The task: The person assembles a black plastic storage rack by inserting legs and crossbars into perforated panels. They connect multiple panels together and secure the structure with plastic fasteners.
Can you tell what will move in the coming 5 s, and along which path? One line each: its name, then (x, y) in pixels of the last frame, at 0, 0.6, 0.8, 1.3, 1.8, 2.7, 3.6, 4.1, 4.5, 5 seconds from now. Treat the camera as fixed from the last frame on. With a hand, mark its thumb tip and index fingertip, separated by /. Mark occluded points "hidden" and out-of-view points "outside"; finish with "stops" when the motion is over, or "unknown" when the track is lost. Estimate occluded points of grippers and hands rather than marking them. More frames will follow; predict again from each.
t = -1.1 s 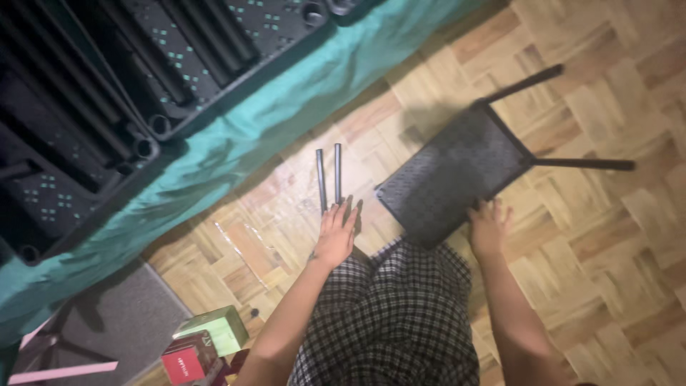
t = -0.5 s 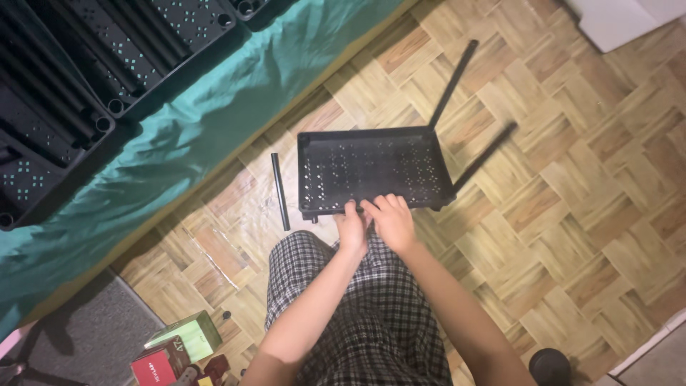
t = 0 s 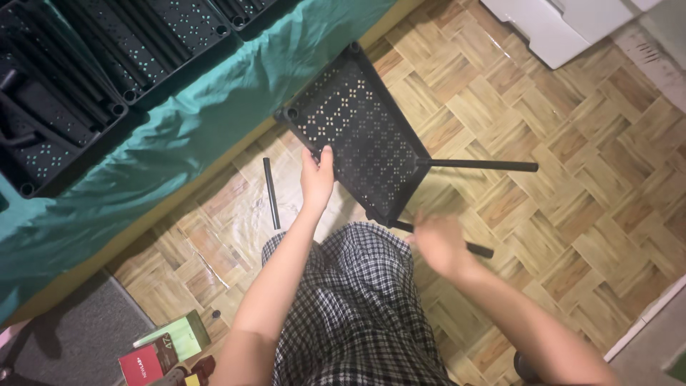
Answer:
black perforated rack tray: (357, 134) (387, 158) (388, 150) (385, 133) (405, 123) (388, 110) (394, 103) (445, 124) (413, 111) (411, 121)
black tubular rack leg: (445, 238) (442, 254) (449, 262) (435, 254) (433, 248) (439, 237) (436, 237) (427, 269) (445, 253) (446, 235)
left hand: (326, 148)/(321, 144) (368, 204)/(347, 178) (370, 207)/(349, 179) (367, 200)/(354, 173) (372, 193)/(370, 164) (365, 184)/(355, 154) (367, 184)/(355, 156) (385, 198)/(387, 170) (373, 188)/(364, 159) (379, 190)/(373, 160)
right hand: (411, 239)/(423, 221) (396, 259)/(392, 237) (389, 257)/(399, 243) (382, 241)/(389, 234) (382, 236)/(385, 232) (379, 229)/(384, 221) (379, 230)/(381, 215) (391, 236)/(381, 250) (390, 243)/(387, 220) (392, 231)/(389, 223)

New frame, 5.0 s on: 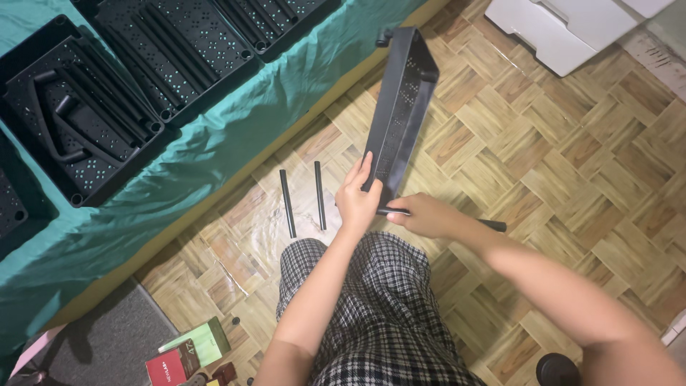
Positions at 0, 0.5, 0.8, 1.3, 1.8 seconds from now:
black perforated rack tray: (400, 116) (428, 104) (393, 87) (415, 100) (384, 143)
black tubular rack leg: (442, 219) (432, 245) (443, 222) (425, 231) (414, 221)
left hand: (376, 180)/(368, 153) (384, 181)/(382, 154) (370, 167)/(358, 139) (367, 171)/(360, 143) (353, 188)/(344, 170)
right hand: (391, 218)/(389, 212) (396, 216)/(389, 233) (385, 214)/(383, 195) (397, 215)/(387, 220) (415, 205)/(404, 193)

